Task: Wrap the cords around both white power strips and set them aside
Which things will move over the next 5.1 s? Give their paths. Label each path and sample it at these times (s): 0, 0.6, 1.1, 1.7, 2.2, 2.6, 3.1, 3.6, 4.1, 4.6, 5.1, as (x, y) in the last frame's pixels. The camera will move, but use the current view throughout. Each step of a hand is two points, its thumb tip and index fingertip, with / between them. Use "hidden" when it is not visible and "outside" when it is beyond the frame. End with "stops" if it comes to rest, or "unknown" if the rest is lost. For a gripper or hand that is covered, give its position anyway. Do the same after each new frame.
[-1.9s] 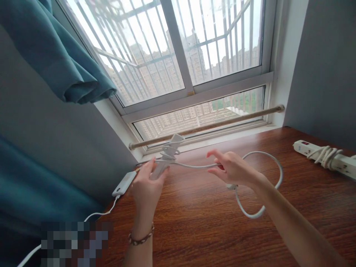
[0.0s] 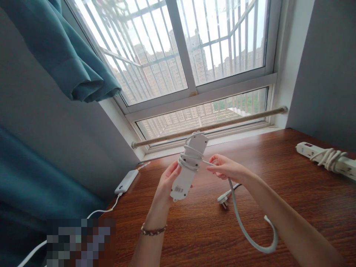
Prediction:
white power strip with blue sockets: (189, 165) (195, 169) (200, 174) (194, 167) (204, 171) (195, 166) (180, 155) (205, 177) (233, 190) (228, 185) (189, 116)
left hand: (182, 166)/(185, 160) (187, 168)/(181, 154) (189, 173)/(196, 166) (187, 169)/(187, 161) (194, 177)/(187, 157) (185, 170)/(180, 155) (184, 168)/(179, 155) (204, 177)/(201, 163) (213, 216)/(219, 186) (197, 211)/(202, 162) (175, 131)/(179, 111)
right hand: (205, 171)/(209, 166) (203, 169)/(202, 153) (208, 179)/(209, 184) (196, 189)/(195, 184) (211, 178)/(208, 172) (209, 166)/(211, 172) (214, 194)/(211, 177) (231, 190)/(201, 172) (202, 167)/(200, 165) (216, 154)/(211, 151) (205, 123)/(209, 121)

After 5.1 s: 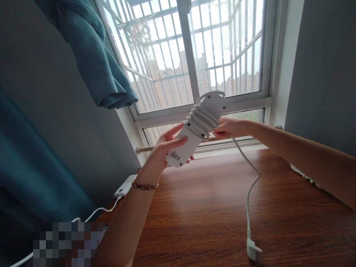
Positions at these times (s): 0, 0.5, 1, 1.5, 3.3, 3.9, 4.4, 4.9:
white power strip with blue sockets: (197, 128) (182, 112) (212, 152) (207, 125) (188, 157) (211, 172) (217, 172) (216, 165)
left hand: (188, 138)/(190, 124) (179, 122)/(174, 108) (199, 156)/(210, 146) (204, 136)/(194, 125) (185, 162)/(193, 165) (211, 173)/(213, 176) (216, 172)/(219, 177) (217, 175)/(212, 171)
right hand: (208, 134)/(212, 133) (212, 158)/(215, 156) (211, 133)/(211, 125) (202, 138)/(205, 145) (227, 182)/(222, 180) (235, 179)/(228, 176) (230, 174)/(228, 174) (217, 174)/(217, 164)

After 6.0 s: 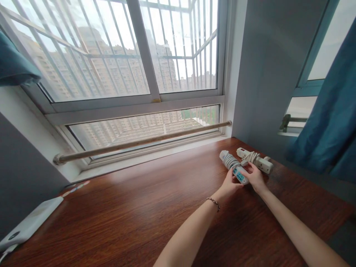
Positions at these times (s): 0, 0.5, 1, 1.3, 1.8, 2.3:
white power strip with blue sockets: (234, 167) (242, 169) (239, 169) (243, 168) stops
left hand: (247, 188)/(239, 167) (236, 194)/(232, 180) (199, 195)/(199, 189) (187, 204)/(188, 198) (184, 209)/(186, 204) (182, 212)/(184, 207)
right hand: (240, 171)/(245, 163) (248, 171)/(251, 162) (246, 175)/(259, 165) (250, 170)/(254, 170) (253, 171)/(260, 170) (249, 173)/(260, 167)

